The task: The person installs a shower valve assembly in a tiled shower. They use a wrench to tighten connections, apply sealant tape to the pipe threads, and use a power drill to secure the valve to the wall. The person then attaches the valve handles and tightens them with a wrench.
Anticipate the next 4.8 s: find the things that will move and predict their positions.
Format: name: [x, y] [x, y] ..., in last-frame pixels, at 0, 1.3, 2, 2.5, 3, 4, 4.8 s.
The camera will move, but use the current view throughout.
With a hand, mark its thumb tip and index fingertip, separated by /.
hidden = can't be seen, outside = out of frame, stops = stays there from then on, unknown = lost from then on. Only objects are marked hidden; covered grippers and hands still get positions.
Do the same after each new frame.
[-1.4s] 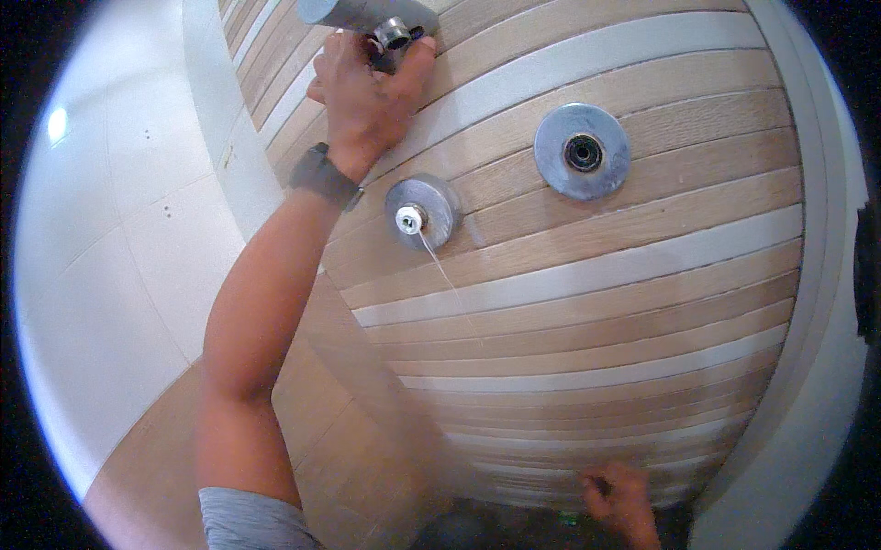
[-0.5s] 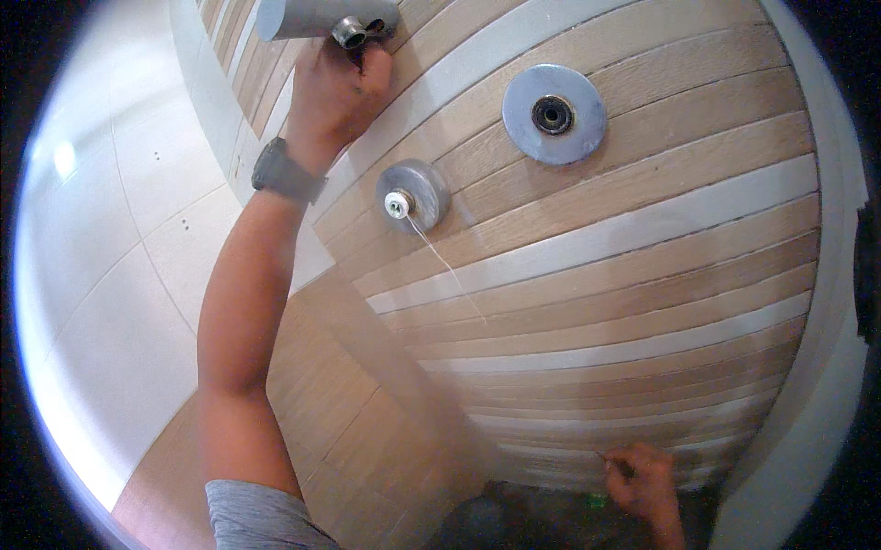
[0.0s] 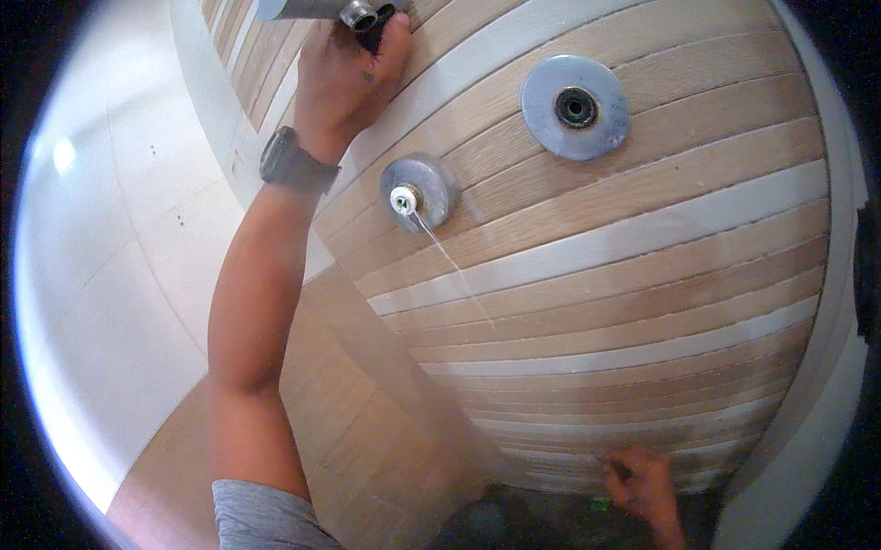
chrome cylindrical shower fitting: [325, 7] hidden hidden hidden outside [416, 11] [416, 11]
small metal hex key: [600, 461] [413, 37] [448, 23] [441, 22] [456, 32] [515, 74] hidden
left hand: [407, 21]/[391, 14] [390, 33]/[351, 30] [416, 32]/[377, 35] [418, 34]/[381, 37] [413, 38]/[404, 43] [474, 40]/[470, 51] [462, 37]/[460, 56]
right hand: [609, 471]/[608, 462] [414, 34]/[425, 32] [457, 19]/[468, 25] [447, 25]/[466, 31] [453, 47]/[485, 41] [504, 50]/[523, 49] [502, 61]/[525, 44]

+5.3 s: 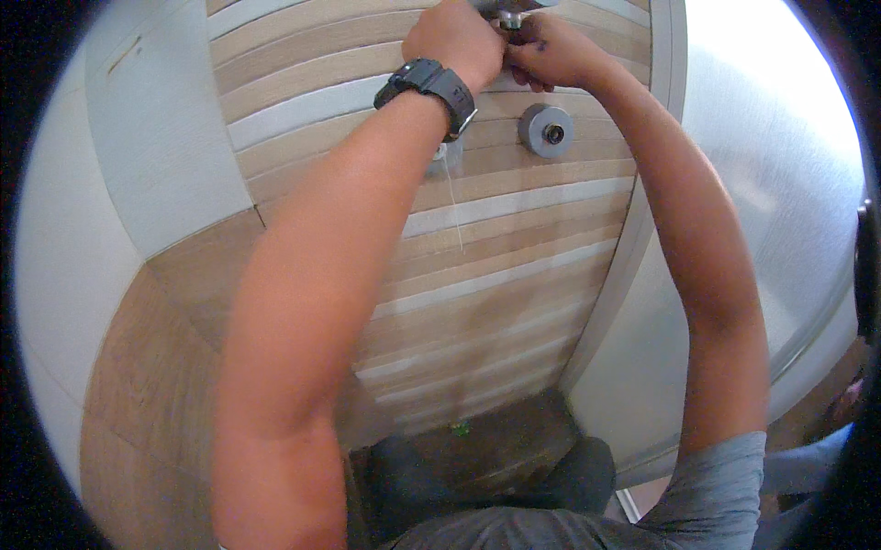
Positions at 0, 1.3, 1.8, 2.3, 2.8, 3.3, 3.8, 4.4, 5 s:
chrome cylindrical shower fitting: [507, 7] [507, 7] [507, 7] [507, 7] [507, 7] [507, 7] [522, 18] hidden hidden
small metal hex key: hidden [467, 93] [481, 69] [497, 45] [499, 40] [491, 32] [495, 35] [511, 24] [516, 27]
left hand: [485, 27]/[467, 33] [496, 29]/[457, 33] [493, 47]/[469, 48] [490, 33]/[473, 37] [492, 36]/[472, 38] [484, 28]/[471, 35] [542, 10]/outside outside [551, 7]/outside
right hand: [501, 53]/[516, 65] [480, 53]/[488, 61] [490, 60]/[494, 64] [497, 49]/[491, 53] [500, 47]/[498, 45] [491, 43]/[489, 47] [514, 42]/[494, 41] [537, 38]/[520, 34] [518, 32]/[510, 34]

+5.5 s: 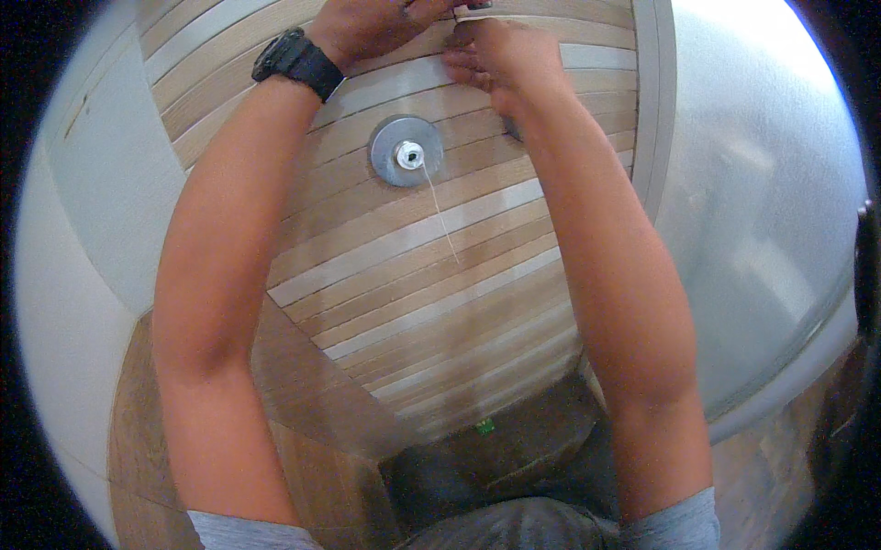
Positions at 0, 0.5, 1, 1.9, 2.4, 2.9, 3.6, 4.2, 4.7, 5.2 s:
small metal hex key: [457, 18] [451, 21] [493, 35] [462, 2] [462, 4] [466, 4] [473, 4] [529, 32] [488, 30] [487, 15]
right hand: [463, 26]/[453, 32] [453, 22]/[446, 29] [497, 57]/[497, 52] [476, 6]/[466, 17] [471, 10]/[466, 19] [465, 10]/[462, 24] [481, 18]/[490, 12] [529, 58]/[535, 54] [498, 51]/[506, 51] [486, 28]/[493, 39]

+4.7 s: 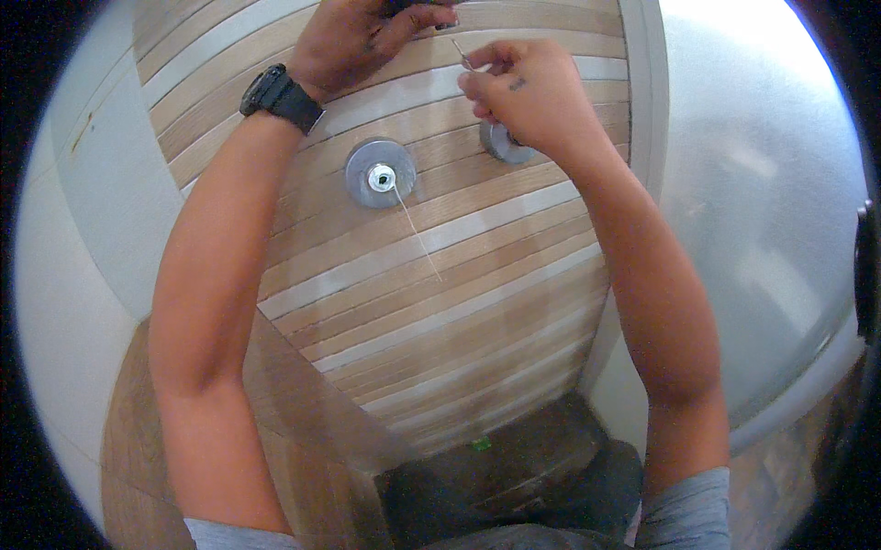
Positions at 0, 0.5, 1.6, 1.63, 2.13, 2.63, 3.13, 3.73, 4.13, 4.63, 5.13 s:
chrome cylindrical shower fitting: [429, 5] hidden [660, 403] [658, 411] [629, 485] [632, 498] stops
small metal hex key: [461, 54] [458, 40] [664, 465] [664, 474] hidden hidden hidden hidden hidden hidden hidden
left hand: [445, 17]/outside outside [618, 417]/[621, 391] [610, 430]/[613, 407] [596, 491]/[602, 476] [595, 492]/[603, 475] [538, 491]/[545, 478] [585, 496]/[578, 499] outside/[615, 539] outside/[664, 477] [670, 459]/[617, 378]
right hand: [470, 75]/[481, 74] [457, 53]/[466, 62] [669, 471]/[672, 471] [667, 483]/[671, 482] outside outside unknown

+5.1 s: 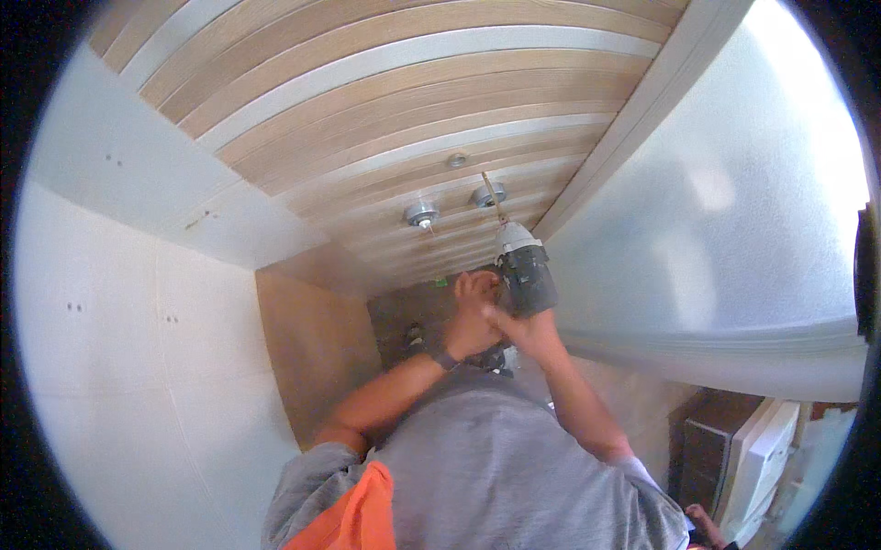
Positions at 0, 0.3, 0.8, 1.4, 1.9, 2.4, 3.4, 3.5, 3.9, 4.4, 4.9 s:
cordless power drill: [523, 272] [508, 269] [497, 268] [498, 261] [499, 260] [495, 261] [502, 259] [491, 262] [493, 263] [494, 265] [485, 266]
left hand: [510, 324]/[497, 286] [476, 318]/[473, 280] [433, 157]/[460, 163] [442, 158]/[458, 163] stops
right hand: [489, 309]/[500, 273] [471, 286]/[481, 272] [470, 285]/[475, 274] [473, 280]/[477, 269] [474, 284]/[477, 268] [470, 281]/[477, 256] [475, 277]/[484, 254] [469, 279]/[478, 253] [465, 281]/[473, 254] [462, 287]/[469, 265] [457, 283]/[466, 269]

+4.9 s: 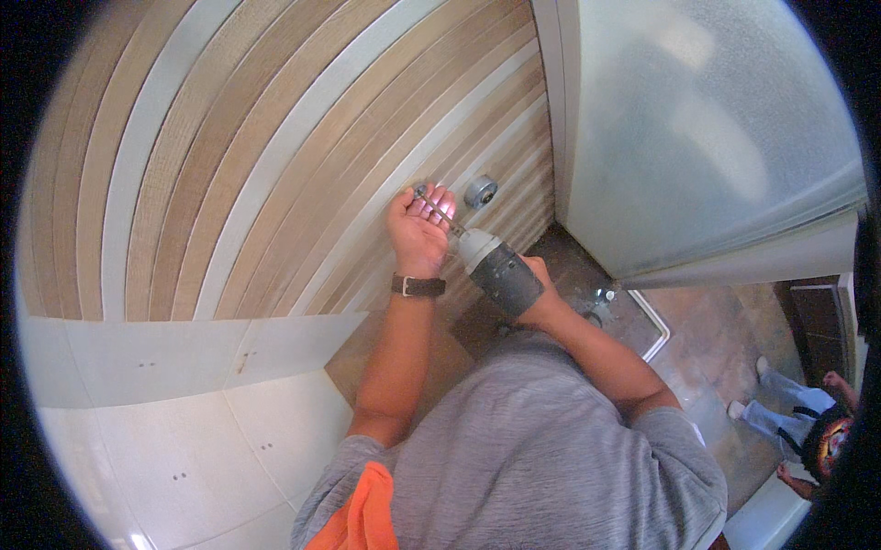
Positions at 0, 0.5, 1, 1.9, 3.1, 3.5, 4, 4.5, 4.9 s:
cordless power drill: [498, 272] [507, 270] [502, 275] [510, 278] [517, 271] [524, 270] [522, 277] [522, 281] [518, 283]
right hand: [492, 294]/[492, 277] [484, 287]/[481, 268] [488, 295]/[481, 279] [502, 286]/[499, 259] [502, 293]/[498, 271] [496, 295]/[490, 277] [498, 300]/[492, 279] [502, 298]/[498, 276] [501, 297]/[501, 272]

